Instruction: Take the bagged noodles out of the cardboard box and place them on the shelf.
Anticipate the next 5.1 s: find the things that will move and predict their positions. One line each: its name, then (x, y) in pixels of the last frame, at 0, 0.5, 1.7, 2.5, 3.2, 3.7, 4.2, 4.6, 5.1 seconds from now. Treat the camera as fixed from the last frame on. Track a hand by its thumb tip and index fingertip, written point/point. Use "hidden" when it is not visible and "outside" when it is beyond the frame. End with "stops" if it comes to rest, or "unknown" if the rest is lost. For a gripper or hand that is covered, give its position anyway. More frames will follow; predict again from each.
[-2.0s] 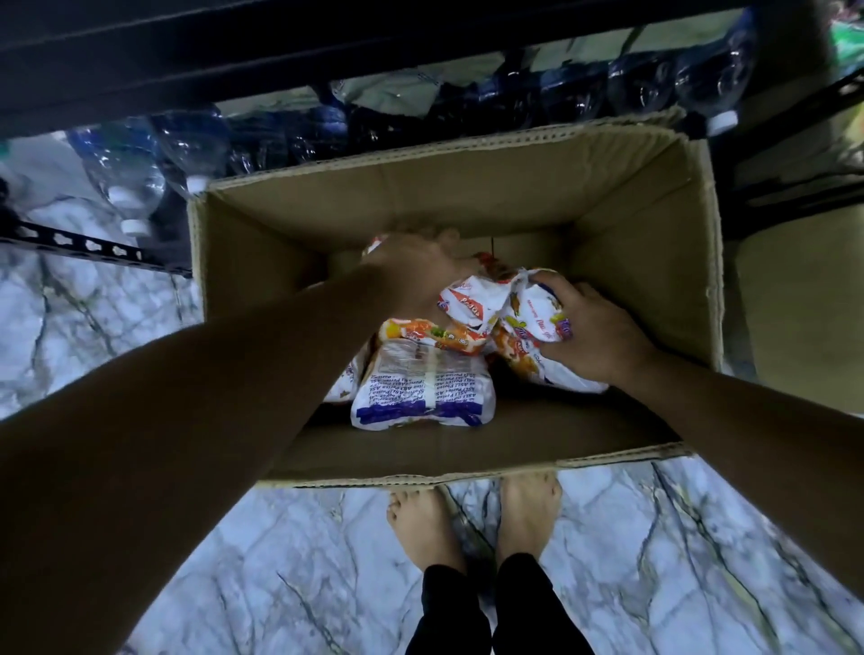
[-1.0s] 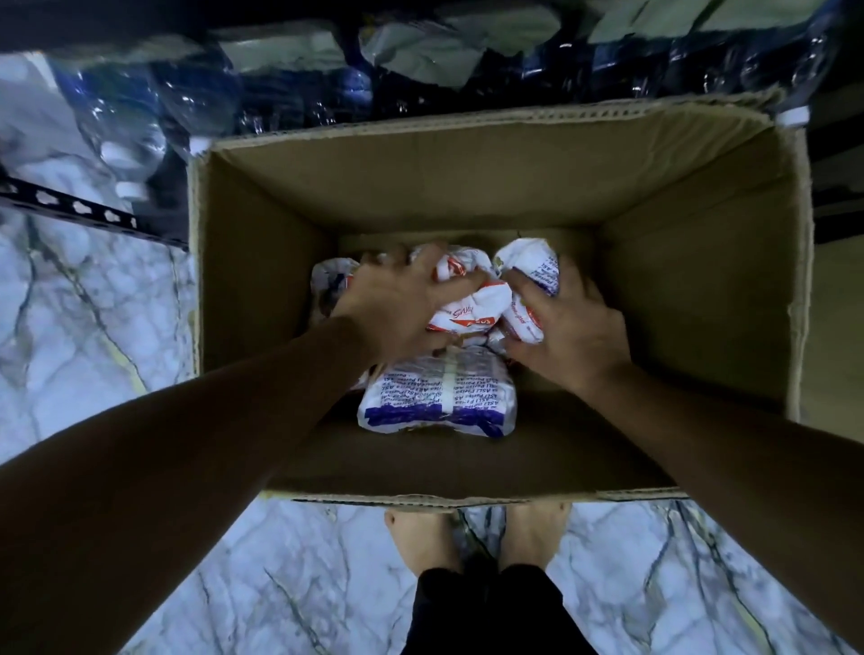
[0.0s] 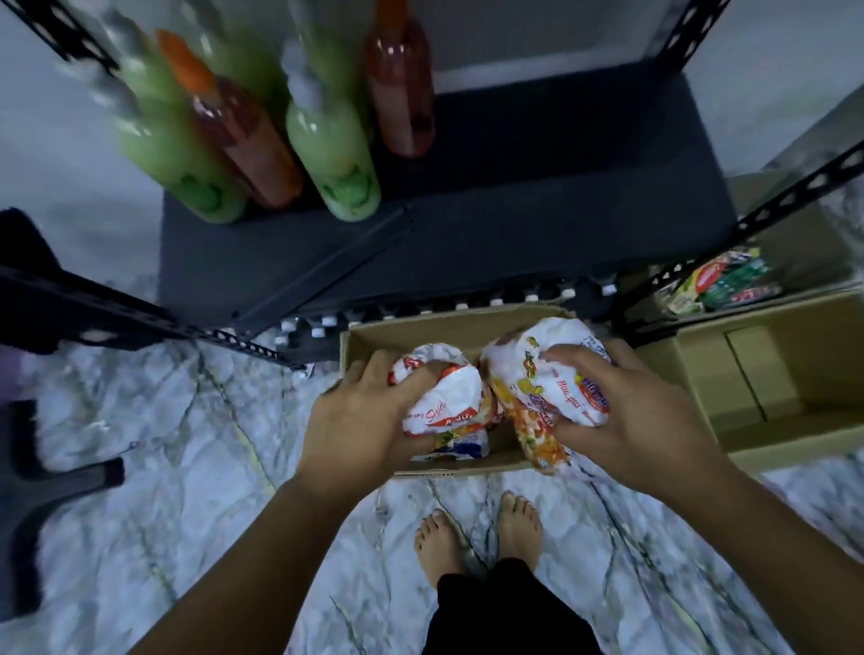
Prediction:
red and white noodle bag: (435, 397) (358, 289) hidden hidden outside outside outside outside outside
left hand: (432, 456)/(431, 372) (290, 569)/(217, 124) unknown

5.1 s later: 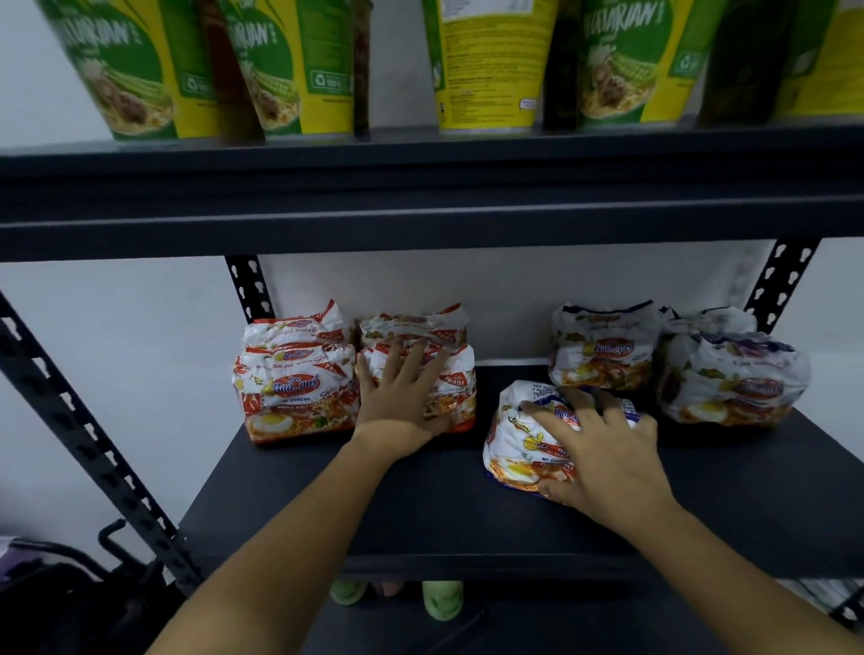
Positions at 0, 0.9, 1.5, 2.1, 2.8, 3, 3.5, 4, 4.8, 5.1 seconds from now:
blue and white noodle bag: (556, 435) (627, 446) (621, 419) (608, 386) stops
left hand: (456, 412)/(444, 344) (562, 495)/(526, 434) (562, 489)/(535, 437) (561, 481)/(535, 433) (560, 478)/(534, 432) (560, 477)/(534, 432) (552, 477)/(531, 440) (531, 519)/(518, 478) outside outside
right hand: (546, 505)/(536, 411) (627, 509)/(637, 414) (606, 464)/(628, 389) (600, 432)/(615, 363) (600, 420)/(613, 350) (606, 425)/(620, 357) (573, 500)/(587, 460) (577, 517)/(581, 471) outside outside

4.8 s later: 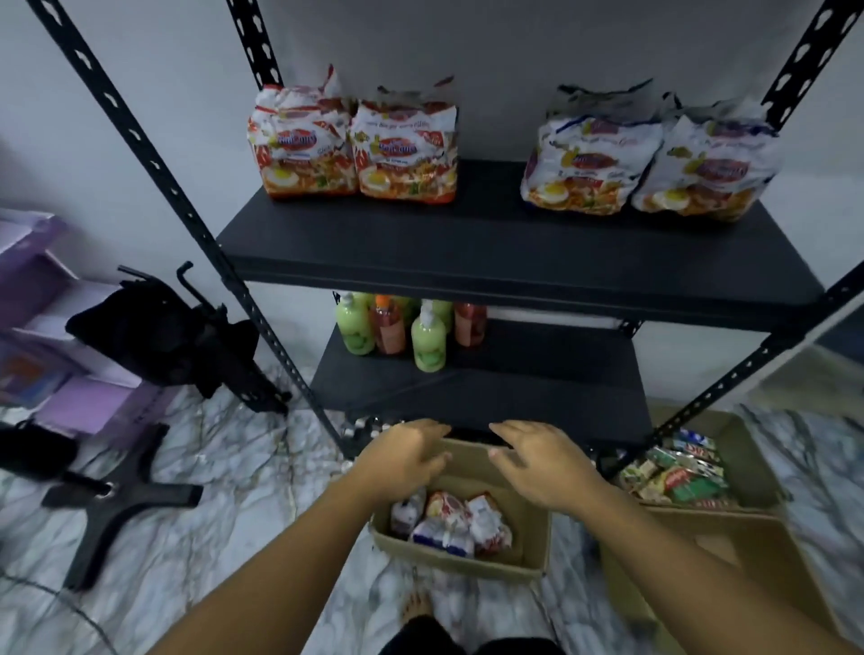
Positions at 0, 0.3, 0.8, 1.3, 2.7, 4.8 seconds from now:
blue and white noodle bag: (444, 536) (444, 536) (444, 536) (444, 536) (439, 532) (486, 506)
left hand: (448, 452)/(447, 425) (421, 514)/(412, 509) (430, 519)/(430, 501) (437, 515)/(437, 500) (428, 494)/(433, 494) (454, 530)/(465, 508)
right hand: (490, 445)/(490, 416) (485, 521)/(489, 498) (464, 524)/(472, 522) (458, 530)/(466, 524) (445, 551)/(446, 523) (483, 525)/(489, 490)

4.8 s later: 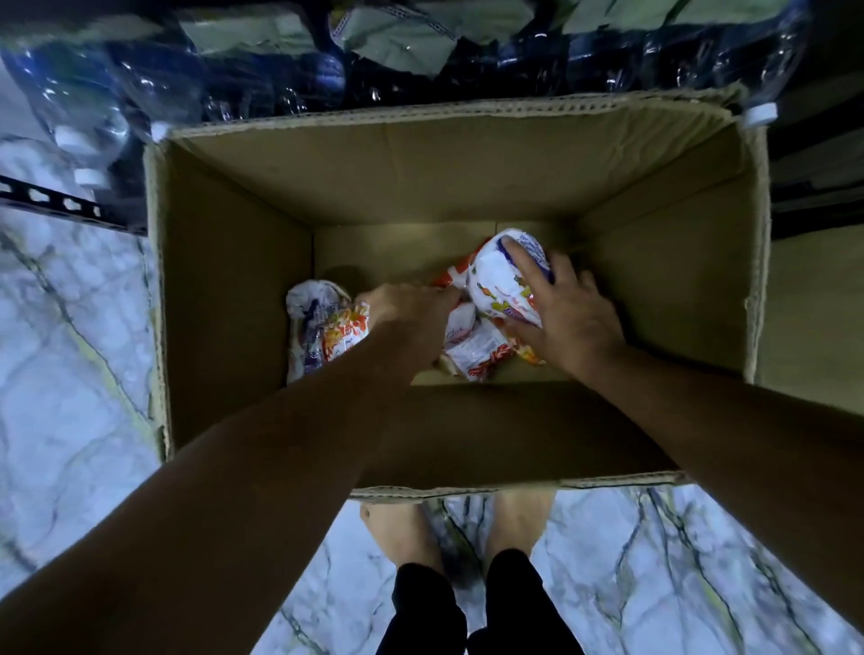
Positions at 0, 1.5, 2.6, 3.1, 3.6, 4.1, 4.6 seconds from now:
red and white noodle bag: (385, 327) (408, 310) hidden hidden hidden hidden hidden
blue and white noodle bag: (513, 284) (477, 289) hidden hidden hidden hidden hidden
left hand: (436, 343)/(452, 288) (429, 334)/(414, 276) unknown
right hand: (503, 321)/(512, 239) (489, 346)/(462, 272) unknown

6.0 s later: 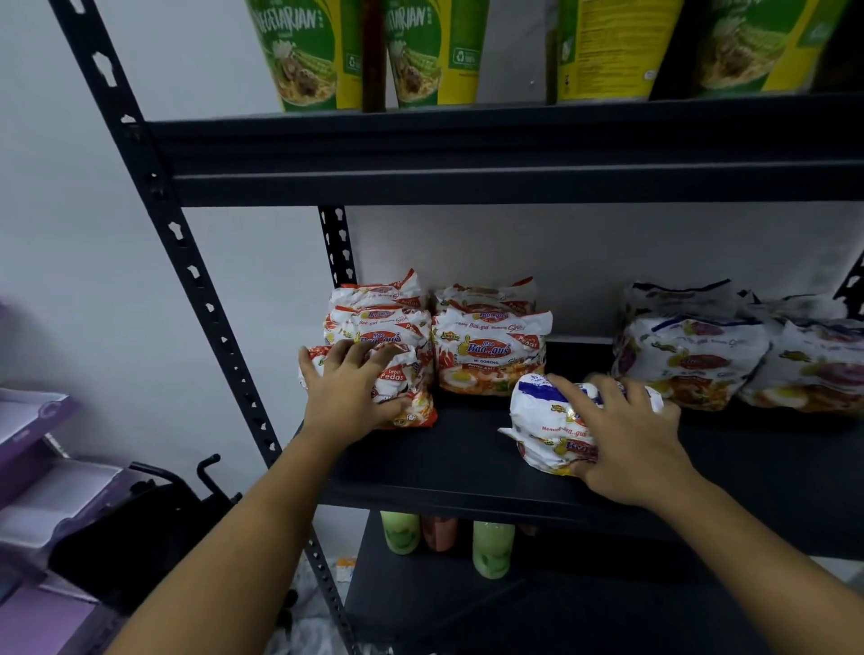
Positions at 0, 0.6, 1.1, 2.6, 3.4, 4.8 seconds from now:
blue and white noodle bag: (578, 423) (578, 425) (629, 432) (842, 405) (861, 409) (861, 409)
left hand: (410, 395)/(394, 344) (453, 411)/(443, 366) (564, 484)/(543, 429) (730, 479)/(686, 425) (710, 472)/(678, 430) outside/(618, 641)
right hand: (565, 461)/(558, 365) (564, 468)/(561, 368) (608, 475)/(619, 401) (821, 431)/(829, 357) (757, 487)/(733, 447) outside

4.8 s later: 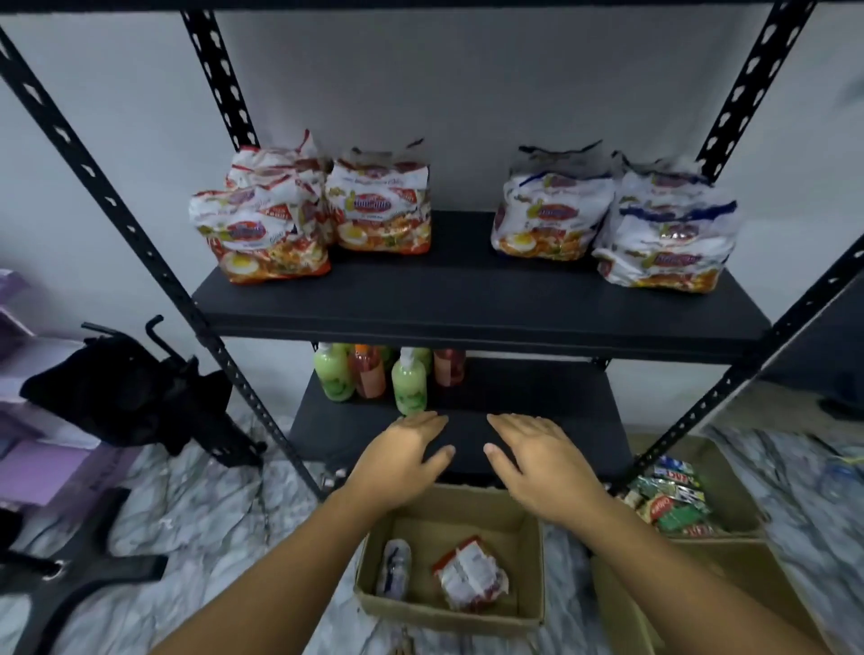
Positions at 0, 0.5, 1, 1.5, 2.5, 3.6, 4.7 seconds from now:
blue and white noodle bag: (394, 569) (394, 569) (394, 569) (394, 569) (399, 581) (418, 565) (434, 596)
red and white noodle bag: (470, 574) (470, 574) (470, 574) (470, 574) (464, 578) (451, 571) (449, 554)
left hand: (452, 444)/(444, 408) (422, 591)/(408, 575) (394, 601)/(380, 594) (413, 571)/(406, 566) (404, 585)/(402, 547) (418, 585)/(413, 536) (424, 594)/(425, 563)
right hand: (490, 443)/(489, 410) (471, 599)/(477, 565) (459, 598)/(471, 574) (461, 577)/(471, 567) (461, 576)/(467, 580) (431, 572)/(466, 550) (456, 572)/(451, 535)

